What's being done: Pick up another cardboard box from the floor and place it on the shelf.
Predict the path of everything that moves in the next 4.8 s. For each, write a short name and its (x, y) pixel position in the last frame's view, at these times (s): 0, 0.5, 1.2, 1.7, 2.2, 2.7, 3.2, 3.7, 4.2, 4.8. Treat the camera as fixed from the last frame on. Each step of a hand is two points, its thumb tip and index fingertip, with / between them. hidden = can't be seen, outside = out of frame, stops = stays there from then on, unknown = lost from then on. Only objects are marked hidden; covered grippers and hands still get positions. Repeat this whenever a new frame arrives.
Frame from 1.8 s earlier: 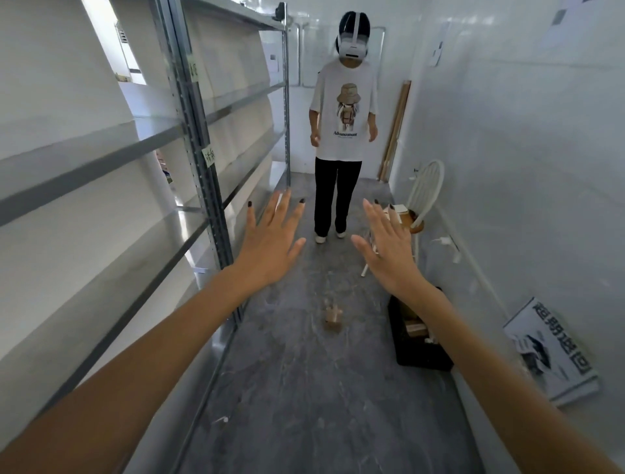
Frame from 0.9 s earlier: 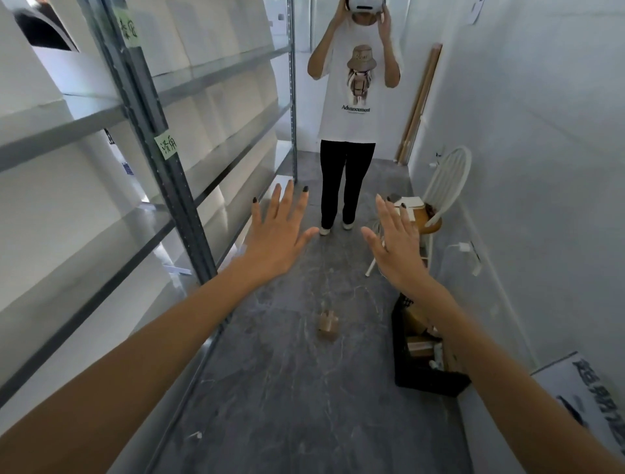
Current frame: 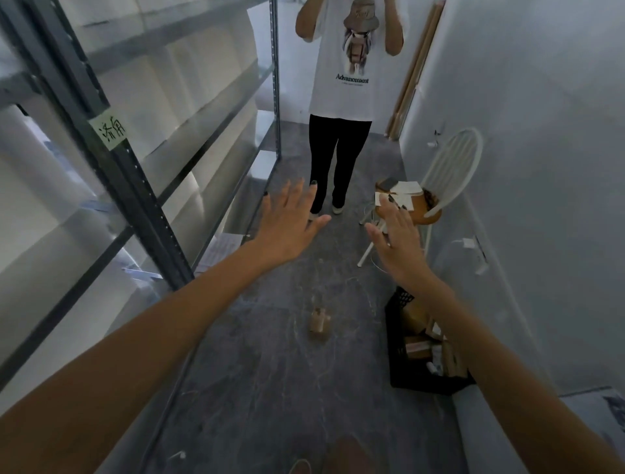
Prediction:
small taped cardboard box with green note: (319, 322) (319, 322) (319, 322) (319, 322) (319, 322) (319, 322) (320, 302) (327, 236) (334, 163) (308, 115)
left hand: (326, 214)/(313, 180) (336, 188)/(324, 167) (326, 196)/(316, 187) (316, 220)/(308, 218) (307, 258)/(304, 259) (312, 314)/(309, 312) (317, 300)/(315, 301) (316, 232)/(317, 229) (313, 163)/(317, 157) (291, 112)/(280, 114)
right hand: (368, 223)/(383, 195) (359, 195)/(367, 176) (345, 194)/(352, 188) (343, 227)/(343, 236) (345, 265)/(346, 274) (334, 314)/(335, 317) (330, 298)/(327, 297) (342, 235)/(336, 229) (352, 163)/(346, 152) (325, 113)/(321, 99)

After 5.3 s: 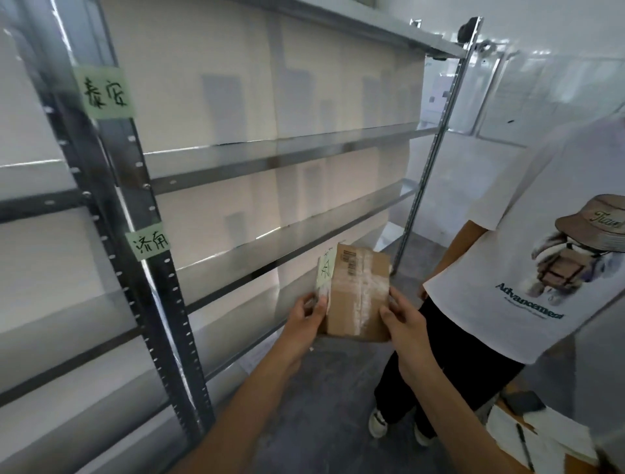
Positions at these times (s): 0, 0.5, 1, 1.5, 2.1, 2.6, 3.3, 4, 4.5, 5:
small taped cardboard box with green note: (354, 292) (241, 309) outside hidden hidden hidden hidden hidden hidden hidden
left hand: (323, 296)/(318, 291) (202, 325)/(200, 319) outside unknown
right hand: (382, 308)/(384, 284) (275, 312)/(273, 288) outside unknown

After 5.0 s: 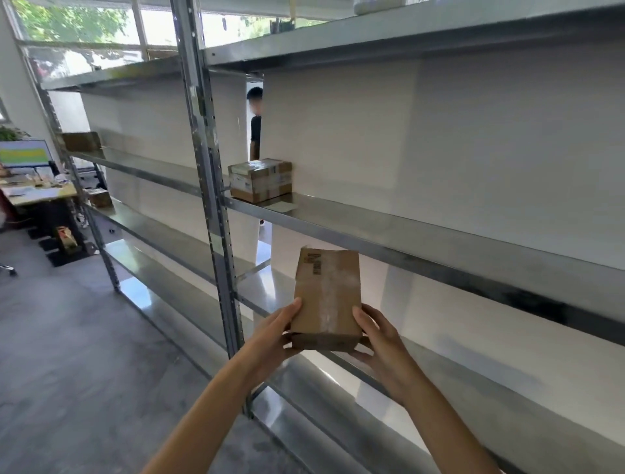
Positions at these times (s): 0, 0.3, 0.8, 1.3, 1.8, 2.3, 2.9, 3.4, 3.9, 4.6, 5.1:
small taped cardboard box with green note: (327, 299) (328, 291) (328, 278) (365, 268) (381, 256) (381, 258) (373, 257) (377, 265) (378, 254) (397, 255) (383, 247)
left hand: (301, 302)/(307, 310) (300, 292)/(310, 300) (300, 269)/(314, 280) (366, 284)/(351, 241) (383, 284)/(366, 236) (356, 272)/(365, 240) (354, 262)/(371, 252) (343, 253)/(359, 256) (357, 273)/(363, 246) (368, 268)/(378, 257) (372, 279)/(373, 247)
right hand: (353, 311)/(353, 301) (347, 304)/(358, 297) (338, 292)/(359, 286) (362, 284)/(408, 272) (395, 275)/(429, 254) (399, 283)/(392, 275) (370, 279)/(408, 266) (368, 287)/(407, 276) (385, 275)/(416, 263) (400, 284)/(425, 275) (373, 288)/(432, 262)

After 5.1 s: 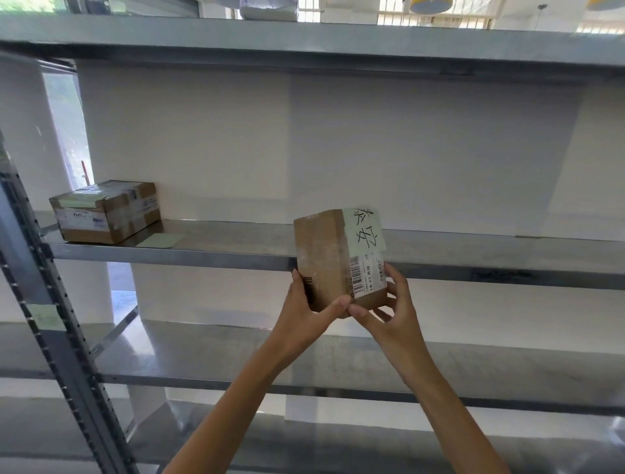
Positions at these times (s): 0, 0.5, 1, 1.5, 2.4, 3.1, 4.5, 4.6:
small taped cardboard box with green note: (340, 261) (351, 266) (349, 282) (357, 284) (360, 271) (226, 301) (96, 310) (97, 310)
left hand: (353, 296)/(321, 263) (345, 292)/(334, 280) (339, 269)/(308, 236) (336, 271)/(322, 258) (315, 281)/(309, 263) (177, 327)/(176, 300) (65, 321)/(60, 314) (65, 320)/(60, 314)
right hand: (349, 304)/(380, 262) (366, 305)/(380, 280) (364, 320)/(369, 296) (384, 311)/(385, 289) (401, 277)/(396, 260) (258, 308)/(266, 284) (111, 307)/(134, 294) (114, 308)/(134, 296)

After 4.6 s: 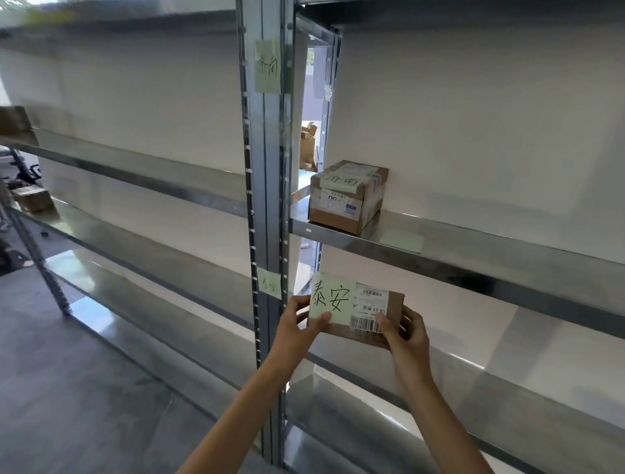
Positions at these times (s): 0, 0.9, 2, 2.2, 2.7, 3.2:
small taped cardboard box with green note: (355, 310) (315, 317) (308, 333) (314, 333) (338, 317) (342, 311)
left hand: (329, 313)/(317, 301) (286, 318)/(280, 302) (280, 330)/(273, 315) (286, 323)/(283, 313) (316, 303)/(315, 299) (322, 302)/(323, 304)
right hand: (375, 314)/(391, 305) (334, 324)/(356, 317) (330, 338)/(353, 336) (335, 339)/(357, 335) (350, 321)/(370, 319) (357, 323)/(366, 318)

